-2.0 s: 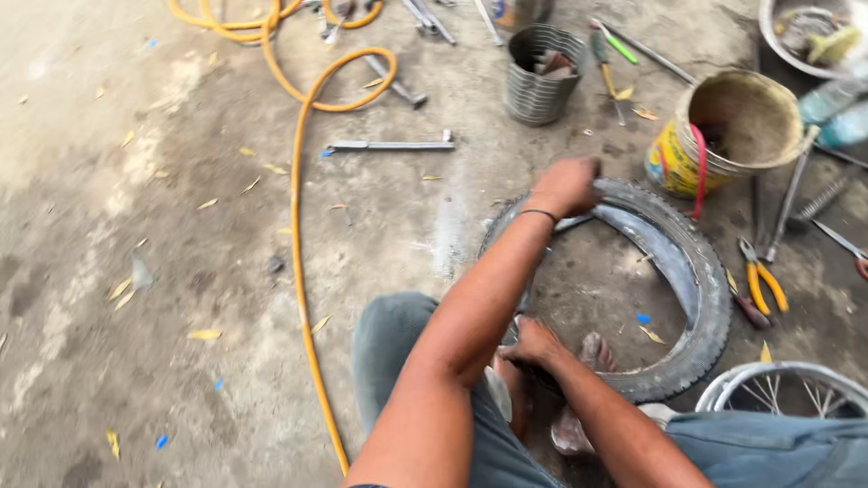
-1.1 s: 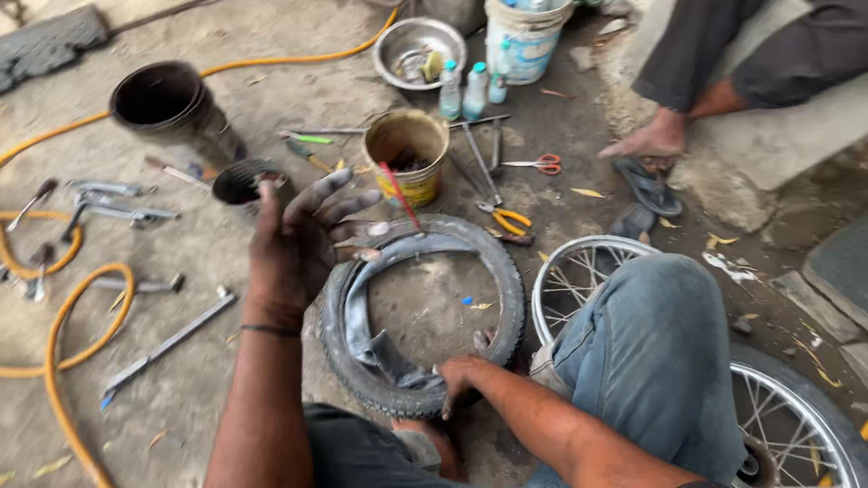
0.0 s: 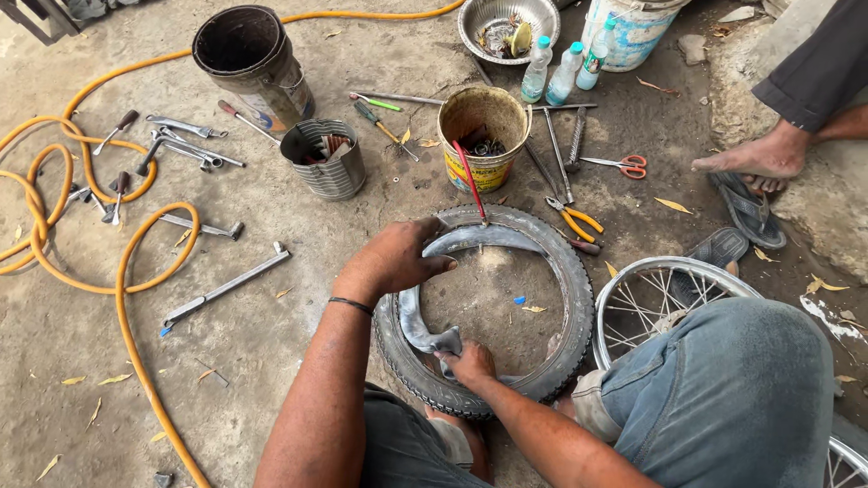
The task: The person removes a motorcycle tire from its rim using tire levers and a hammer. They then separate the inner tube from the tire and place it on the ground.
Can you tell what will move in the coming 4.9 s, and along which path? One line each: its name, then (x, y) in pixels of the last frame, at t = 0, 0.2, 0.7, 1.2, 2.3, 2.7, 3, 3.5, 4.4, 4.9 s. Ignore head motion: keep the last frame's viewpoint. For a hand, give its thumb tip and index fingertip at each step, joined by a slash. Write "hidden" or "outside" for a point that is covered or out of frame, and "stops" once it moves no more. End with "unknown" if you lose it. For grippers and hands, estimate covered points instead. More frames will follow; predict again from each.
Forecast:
black motorcycle tire: (483, 312) (482, 314) (469, 325) (474, 323) (468, 332) (476, 329) (466, 327) (477, 326) (482, 328) (480, 320)
grey rubber inner tube: (414, 323) (411, 329) (402, 351) (400, 343) (404, 343) (409, 335) (396, 337) (408, 339) (407, 334) (412, 321)
left hand: (452, 265)/(441, 231) (460, 263)/(452, 224) (468, 263)/(458, 224) (461, 254)/(452, 218) (454, 252)/(439, 209) (450, 250)/(431, 204) (443, 271)/(438, 234) (455, 288)/(445, 249) (447, 287)/(435, 247) (326, 210)/(414, 182)
right hand: (435, 356)/(460, 348) (436, 372)/(460, 372) (435, 397)/(445, 384) (446, 378)/(456, 366) (465, 407)/(480, 394) (472, 417)/(488, 405) (512, 436)/(500, 401) (451, 366)/(469, 371) (468, 409)/(479, 395) (476, 383)/(489, 379)

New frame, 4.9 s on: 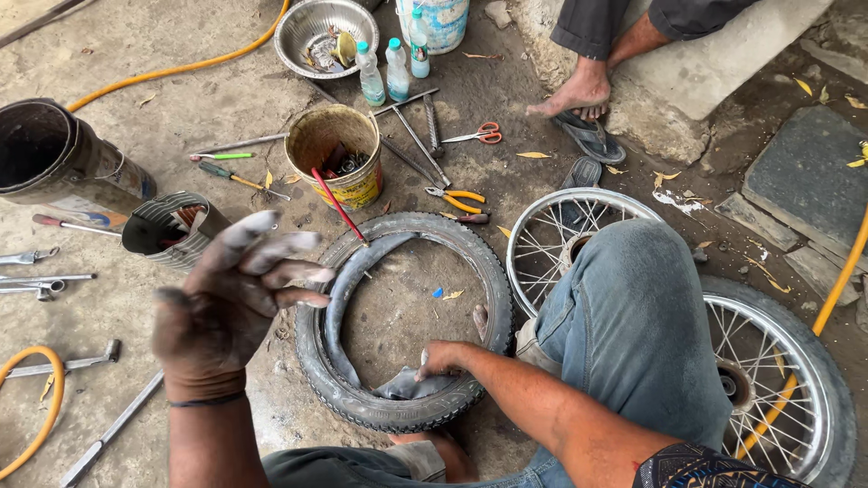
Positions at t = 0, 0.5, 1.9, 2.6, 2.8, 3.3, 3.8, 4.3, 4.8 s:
black motorcycle tire: (404, 323) (406, 332) (416, 327) (401, 335) (399, 332) (397, 330) (377, 323) (395, 303) (391, 301)
grey rubber inner tube: (336, 348) (336, 357) (353, 354) (340, 367) (341, 367) (341, 368) (318, 371) (337, 357) (335, 354)
left hand: (161, 291)/(270, 222) (302, 282)/(307, 270) (336, 305)/(318, 283) (330, 294)/(312, 267) (329, 296)/(312, 268) (328, 290)/(309, 255) (336, 278)/(319, 245) (319, 277)/(303, 247) (317, 283)/(299, 259)
right hand: (418, 385)/(430, 376) (441, 411)/(448, 393) (400, 407)/(405, 398) (394, 410)/(398, 392) (391, 401)/(399, 387) (396, 404)/(410, 397) (395, 442)/(382, 401) (421, 348)/(445, 342) (394, 375)/(417, 361)

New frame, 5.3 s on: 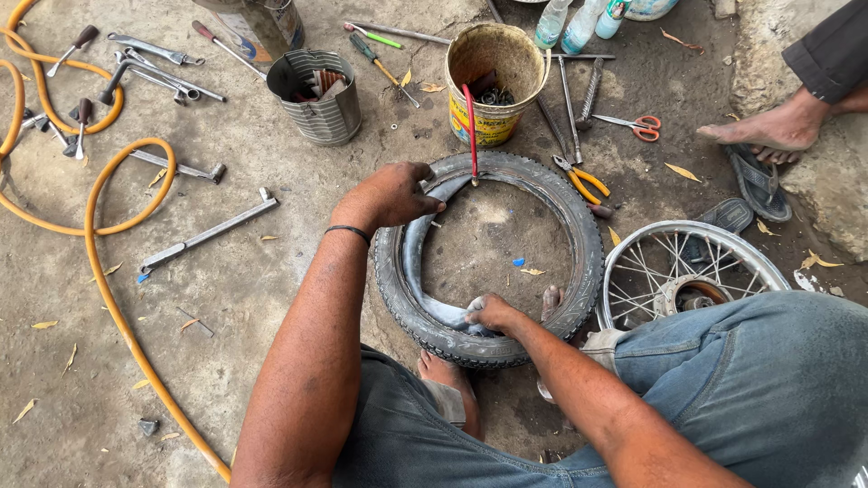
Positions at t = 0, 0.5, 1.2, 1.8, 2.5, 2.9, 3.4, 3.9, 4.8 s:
grey rubber inner tube: (419, 291) (410, 292) (413, 292) (414, 310) (427, 309) (438, 312) (441, 311) (442, 317) (442, 320)
left hand: (440, 210)/(426, 181) (439, 205)/(428, 175) (436, 202)/(422, 173) (438, 218)/(424, 192) (451, 209)/(440, 177) (453, 198)/(444, 180) (449, 201)/(444, 181) (459, 197)/(453, 174) (472, 197)/(460, 169)
right hand: (463, 320)/(465, 318) (458, 329)/(456, 316) (471, 332)/(472, 320) (458, 347)/(466, 339) (449, 326)/(448, 320) (451, 324)/(449, 314) (451, 322)/(450, 312) (451, 329)/(446, 322) (441, 331)/(452, 314)

